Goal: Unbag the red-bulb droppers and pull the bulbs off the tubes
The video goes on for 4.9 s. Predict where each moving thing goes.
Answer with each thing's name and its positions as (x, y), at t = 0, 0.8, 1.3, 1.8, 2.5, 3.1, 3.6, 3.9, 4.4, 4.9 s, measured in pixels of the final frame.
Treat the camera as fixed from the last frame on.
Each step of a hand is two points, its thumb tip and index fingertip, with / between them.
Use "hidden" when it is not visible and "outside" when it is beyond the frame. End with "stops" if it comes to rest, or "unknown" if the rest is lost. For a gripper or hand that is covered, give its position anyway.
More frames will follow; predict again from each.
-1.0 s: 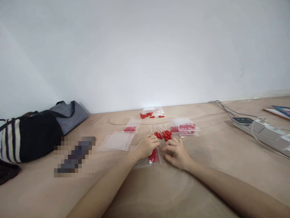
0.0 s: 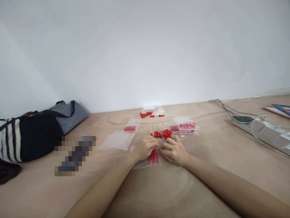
bunch of red-bulb droppers: (152, 159) (153, 159) (152, 158) (153, 159) (155, 157) (153, 156) (155, 157) (158, 156) (166, 155) (178, 125)
left hand: (156, 145)/(158, 150) (157, 147)/(156, 150) (158, 149)/(158, 151) (158, 151)/(157, 153) (148, 167)/(150, 148) (147, 166)/(150, 149) (147, 166)/(151, 150) (147, 166)/(150, 150) (146, 165)/(149, 149) (144, 165)/(148, 149)

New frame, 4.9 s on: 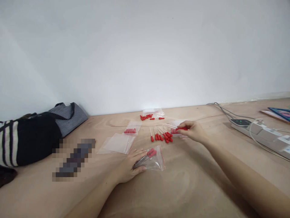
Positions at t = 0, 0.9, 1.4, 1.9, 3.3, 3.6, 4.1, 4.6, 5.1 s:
clear zip bag: (150, 160) (150, 160) (150, 160) (151, 160) (152, 162) (151, 163) (149, 162) (115, 151) (111, 157)
bunch of red-bulb droppers: (179, 128) (158, 134) (158, 134) (158, 134) (158, 134) (158, 134) hidden hidden hidden
bunch of red-bulb droppers: (150, 154) (150, 154) (150, 154) (152, 155) (168, 159) (181, 158) (171, 128) (161, 132) hidden
left hand: (146, 168)/(150, 152) (145, 169)/(149, 152) (146, 168)/(149, 152) (148, 170)/(152, 154) (147, 173)/(151, 157) (142, 159)/(146, 151) (144, 159)/(145, 154) (118, 140)/(118, 138) (155, 140)/(156, 134)
right hand: (178, 131)/(177, 131) (155, 135)/(157, 136) (164, 154)/(162, 154) (157, 160)/(156, 153) (170, 165)/(169, 162) (184, 163)/(183, 160) (170, 132)/(171, 134) (159, 132)/(160, 138) (158, 134)/(160, 137)

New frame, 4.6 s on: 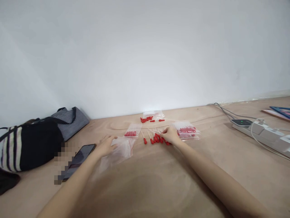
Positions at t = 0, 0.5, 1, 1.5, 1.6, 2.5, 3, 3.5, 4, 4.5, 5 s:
clear zip bag: (116, 154) (112, 161) hidden hidden hidden hidden hidden hidden hidden hidden hidden
clear zip bag: (132, 131) (132, 131) (134, 131) (135, 131) (136, 131) (152, 140) (165, 163) (159, 163) (152, 162) (151, 165) (149, 164)
bunch of red-bulb droppers: (134, 133) (134, 133) (136, 134) (137, 134) (137, 134) (156, 143) (172, 158) (166, 159) (157, 158) (158, 161) (156, 161)
bunch of red-bulb droppers: (128, 133) (128, 133) (130, 134) (132, 134) (132, 134) (151, 147) (173, 169) (167, 169) (158, 167) (157, 168) (155, 167)
stack of empty clear zip bags: (119, 146) (119, 146) (118, 147) (118, 148) (118, 148) (118, 158) (119, 155) (119, 145) stops
left hand: (119, 143)/(119, 141) (156, 143)/(157, 136) unknown
right hand: (160, 135)/(161, 141) (159, 136)/(160, 139) (159, 143)/(157, 142) (159, 144)/(157, 144) (160, 144)/(156, 143) (158, 141)/(160, 144) (171, 153)/(170, 154) (164, 155)/(164, 153) (162, 158)/(161, 147) (164, 162)/(162, 143) (167, 159)/(165, 160)

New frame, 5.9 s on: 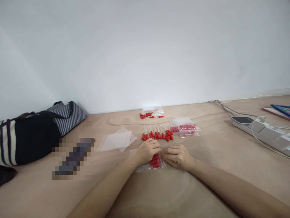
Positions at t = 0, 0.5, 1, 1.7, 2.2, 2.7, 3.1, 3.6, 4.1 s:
left hand: (158, 150)/(160, 153) (157, 149)/(160, 154) (157, 149)/(159, 154) (159, 154)/(158, 157) (158, 154)/(156, 157) (151, 171)/(155, 150) (149, 168)/(154, 153) (149, 168)/(151, 151) (149, 167)/(150, 150)
right hand: (164, 157)/(166, 160) (164, 157)/(165, 160) (165, 157)/(169, 162) (162, 162)/(165, 163) (161, 158)/(163, 160) (164, 158)/(161, 159) (162, 156)/(156, 154) (159, 161)/(155, 154) (158, 160)/(156, 154)

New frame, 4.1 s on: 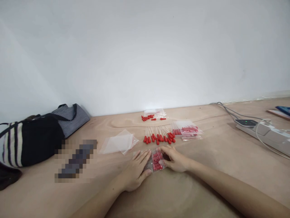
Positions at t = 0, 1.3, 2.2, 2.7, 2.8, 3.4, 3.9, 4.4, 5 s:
clear zip bag: (150, 160) hidden (149, 162) (149, 161) (149, 160) (150, 158) (151, 156) (152, 154) (151, 157)
bunch of red-bulb droppers: (158, 156) (169, 134) hidden hidden hidden hidden hidden hidden hidden
bunch of red-bulb droppers: (156, 165) (156, 165) (156, 165) (156, 164) (156, 162) (158, 159) (161, 151) (170, 147) (162, 132)
right hand: (161, 163)/(159, 157) (166, 134)/(170, 134) (161, 170)/(154, 161) (160, 169)/(156, 164) (161, 166)/(156, 162) (161, 168)/(156, 158) (165, 156)/(157, 150) (171, 150)/(169, 147) (163, 131)/(160, 129)

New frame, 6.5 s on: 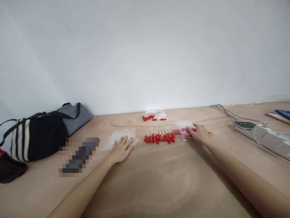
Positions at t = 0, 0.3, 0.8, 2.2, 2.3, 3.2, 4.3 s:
clear zip bag of red-bulb droppers: (187, 128) (186, 129) (175, 130) (154, 159) stops
left hand: (132, 145)/(132, 138) (135, 143)/(133, 136) (134, 140)/(135, 132) (163, 154)/(166, 155) (164, 153)/(165, 156) (159, 149)/(162, 155) (159, 150)/(162, 155)
right hand: (188, 128)/(193, 126) (187, 128)/(193, 127) (177, 128)/(177, 129) (163, 158)/(170, 162) (163, 158)/(170, 162) (167, 158)/(170, 163) (167, 158)/(169, 161)

